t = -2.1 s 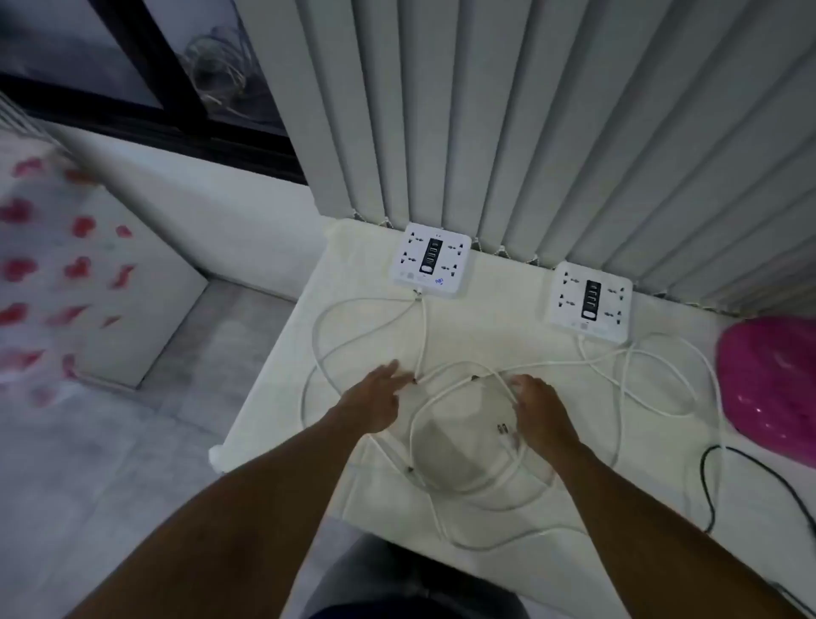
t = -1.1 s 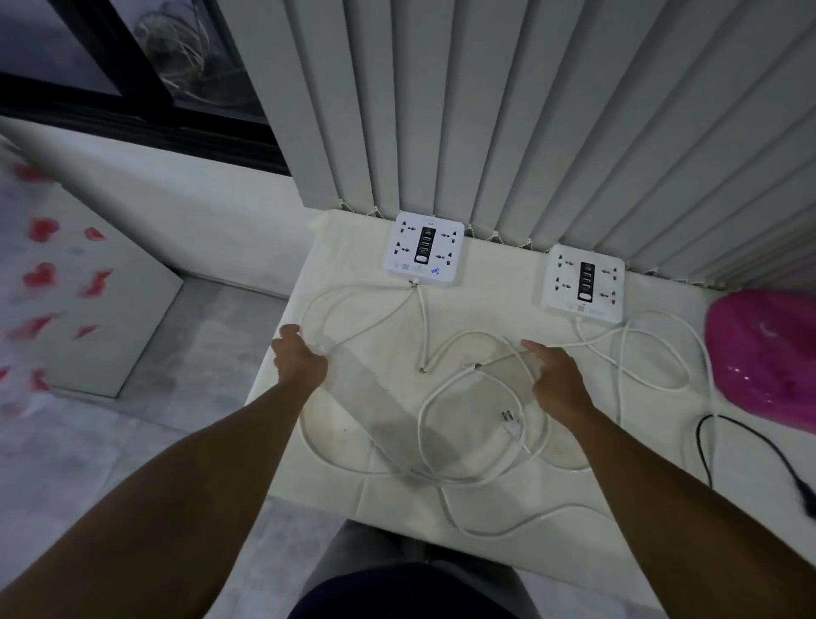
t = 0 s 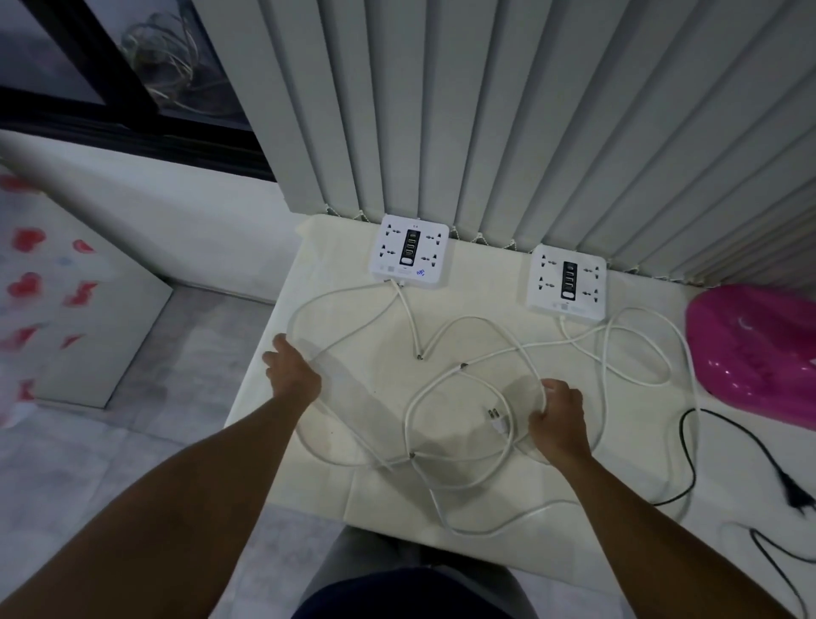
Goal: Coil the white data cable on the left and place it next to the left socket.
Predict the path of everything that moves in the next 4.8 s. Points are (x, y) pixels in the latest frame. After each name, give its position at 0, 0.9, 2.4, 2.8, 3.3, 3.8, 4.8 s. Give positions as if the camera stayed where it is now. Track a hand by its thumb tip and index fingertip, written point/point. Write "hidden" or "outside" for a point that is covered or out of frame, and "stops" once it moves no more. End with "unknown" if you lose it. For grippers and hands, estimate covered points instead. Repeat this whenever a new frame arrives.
white power strip cable: (376, 396) (378, 386) (433, 323) (427, 309) (425, 357) (426, 350) (424, 328)
left hand: (308, 376)/(283, 342) (302, 379)/(285, 368) (363, 206)/(379, 218) (345, 173)/(365, 185) (423, 239)/(425, 275) (428, 257)/(432, 291) (378, 217)/(367, 241)
right hand: (540, 418)/(542, 387) (497, 434)/(518, 427) (500, 267)/(485, 277) (486, 329)/(479, 323) (430, 293)/(435, 299) (442, 272)/(452, 262) (503, 274)/(502, 285)

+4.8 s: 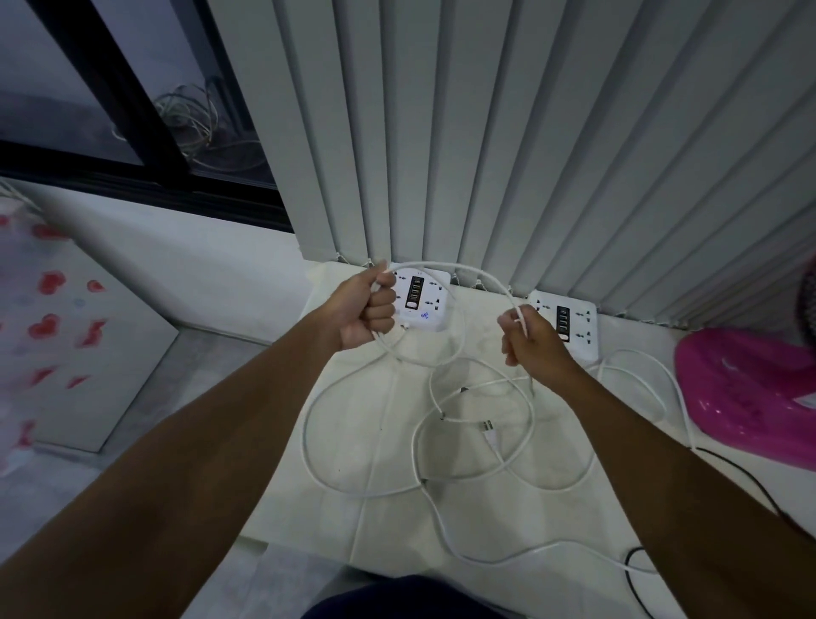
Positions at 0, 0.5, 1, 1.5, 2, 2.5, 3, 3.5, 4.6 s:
white power strip cable: (431, 365) (426, 365) (411, 364) (415, 356) (435, 352) (418, 314) (400, 299) (411, 305) (427, 337)
left hand: (391, 266)/(381, 286) (375, 269)/(367, 274) (402, 249)/(414, 268) (437, 274)/(436, 302) (418, 266)/(399, 288) (372, 244)/(367, 251) (356, 218)/(358, 223) (383, 225)/(391, 235) (440, 276)/(442, 301)
right hand: (503, 316)/(501, 326) (486, 350)/(480, 348) (434, 343)/(426, 336) (437, 314)/(455, 295) (476, 281)/(472, 298) (470, 303)/(466, 314) (497, 332)/(482, 326) (473, 328)/(475, 328) (459, 276)/(469, 261)

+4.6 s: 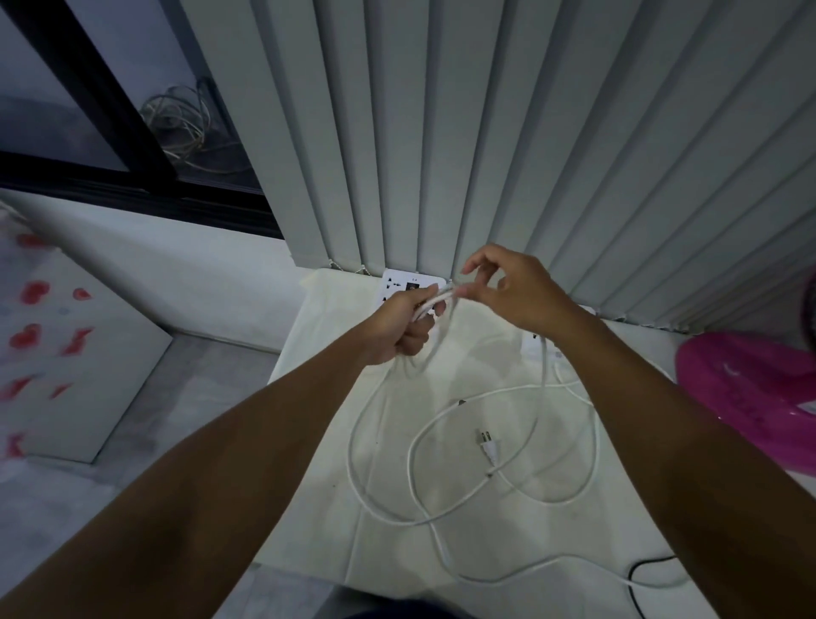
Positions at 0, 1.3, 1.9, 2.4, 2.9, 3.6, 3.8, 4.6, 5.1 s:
white power strip cable: (421, 351) (417, 308) (418, 316) (441, 351) (455, 332) (474, 350) (476, 345) (482, 327) (477, 327)
left hand: (434, 287)/(436, 314) (371, 256)/(371, 263) (401, 225)/(413, 242) (453, 278)/(453, 306) (437, 262)/(427, 298) (444, 305)/(451, 319) (435, 315)/(446, 322) (445, 334)/(457, 336) (450, 324)/(448, 343)
right hand: (453, 288)/(463, 272) (504, 348)/(496, 362) (469, 366)/(446, 362) (448, 326)/(465, 299) (458, 289)/(454, 282) (475, 302)/(473, 293) (490, 304)/(481, 301) (515, 315)/(507, 305) (505, 308)/(501, 294)

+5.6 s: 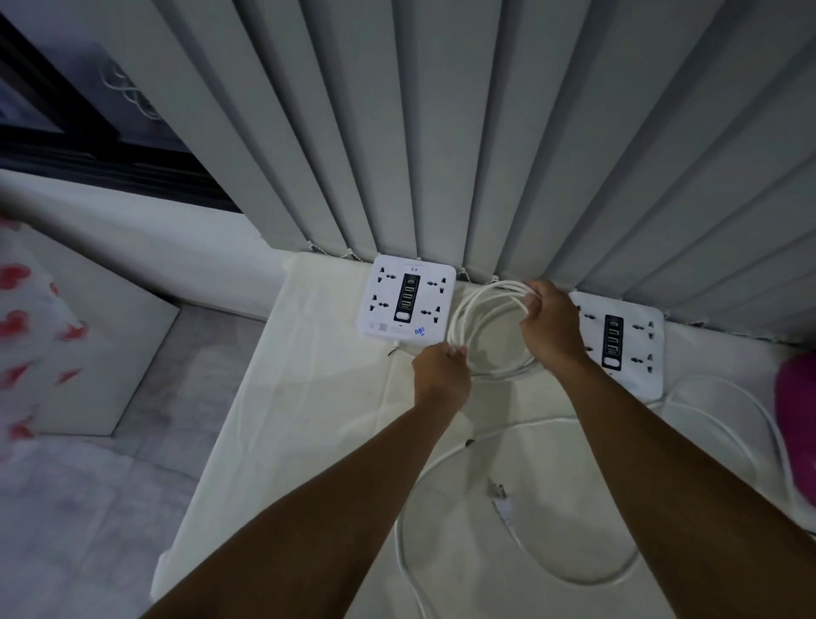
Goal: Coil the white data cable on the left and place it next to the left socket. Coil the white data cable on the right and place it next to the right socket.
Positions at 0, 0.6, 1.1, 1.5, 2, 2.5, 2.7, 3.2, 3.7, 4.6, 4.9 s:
white power strip cable: (495, 331) (495, 318) (489, 320) (535, 369) stops
white power strip cable: (574, 510) (574, 510) (574, 510) (574, 510) (612, 496) (568, 472) (566, 447) (563, 483) (532, 451) (571, 426) (554, 439)
left hand: (458, 348)/(459, 363) (442, 350)/(437, 311) (446, 348)/(438, 309) (482, 427)/(494, 407) (539, 479)/(542, 527) (619, 440)/(593, 480) (578, 427)/(543, 464) (566, 342)/(589, 377) (611, 316)/(624, 355) (644, 351)/(637, 395) (651, 335)/(647, 383)
right hand: (533, 296)/(524, 286) (469, 358)/(480, 321) (470, 353)/(473, 328) (504, 491)/(526, 485) (560, 556)/(559, 558) (696, 520)/(667, 511) (730, 476)/(711, 465) (614, 467)/(593, 450) (616, 465)/(588, 459) (730, 369)/(699, 374) (658, 430)/(648, 406)

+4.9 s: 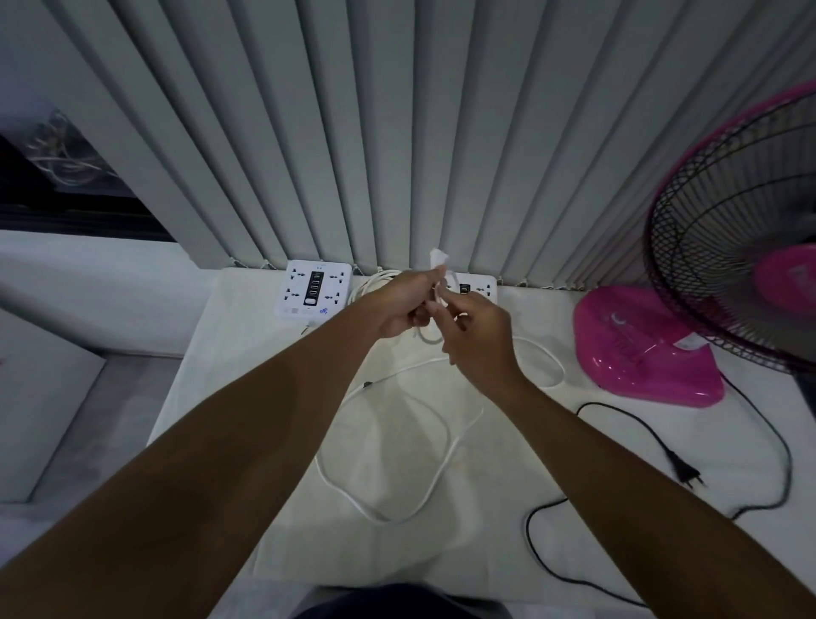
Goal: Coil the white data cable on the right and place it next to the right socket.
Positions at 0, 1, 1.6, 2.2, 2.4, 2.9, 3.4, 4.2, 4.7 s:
white power strip cable: (433, 376) (439, 337) (459, 352) (453, 327) (461, 321) (433, 321) (444, 326) (457, 272) (428, 315)
left hand: (441, 264)/(439, 290) (439, 222)/(417, 236) (450, 252)/(450, 293) (447, 238)/(463, 265) (451, 239)/(456, 259) (425, 252)/(407, 268) (454, 250)/(452, 293) (441, 218)/(444, 233) (445, 266)/(436, 278)
right hand: (433, 303)/(430, 294) (485, 383)/(489, 400) (482, 286)/(467, 278) (452, 331)/(431, 342) (440, 344)/(434, 362) (508, 369)/(513, 378) (467, 283)/(451, 296) (451, 356)/(442, 365) (505, 347)/(506, 348)

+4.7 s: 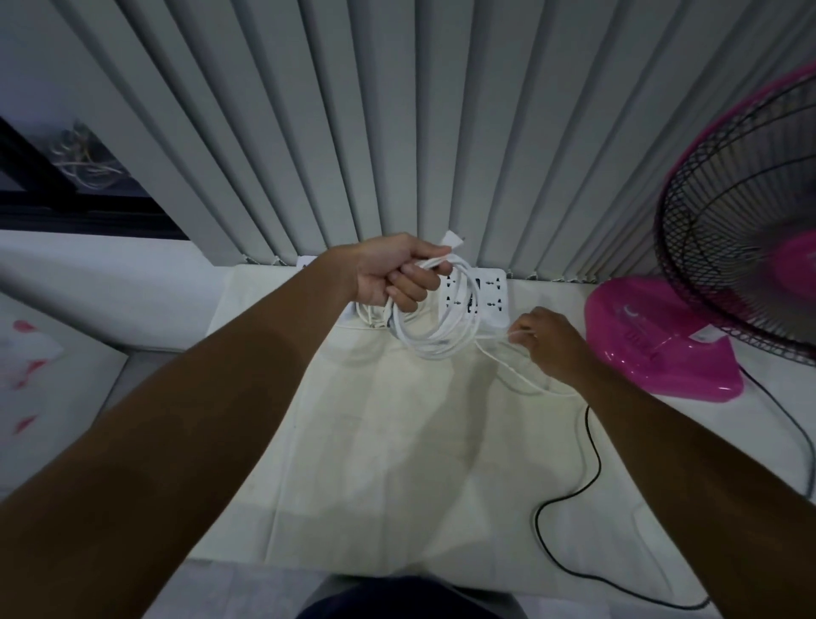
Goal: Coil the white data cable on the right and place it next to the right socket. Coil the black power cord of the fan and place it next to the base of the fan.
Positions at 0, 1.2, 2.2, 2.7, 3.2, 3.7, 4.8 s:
white power strip cable: (437, 310) (516, 305) (543, 324) (549, 302) (553, 301) (551, 303) (572, 317)
black fan power cord: (584, 491) (584, 491) (584, 491) (584, 491) (584, 491) (584, 491) (678, 513)
left hand: (450, 258)/(440, 270) (505, 279)/(524, 281) (483, 328)/(490, 307) (488, 324)/(487, 310) (485, 328)/(483, 310) (482, 339)/(485, 309) (623, 456)/(615, 419)
right hand: (513, 340)/(514, 341) (514, 321)/(528, 288) (562, 298)/(552, 291) (526, 325)/(521, 299) (526, 320)/(522, 296) (529, 327)/(528, 310) (714, 488)/(706, 457)

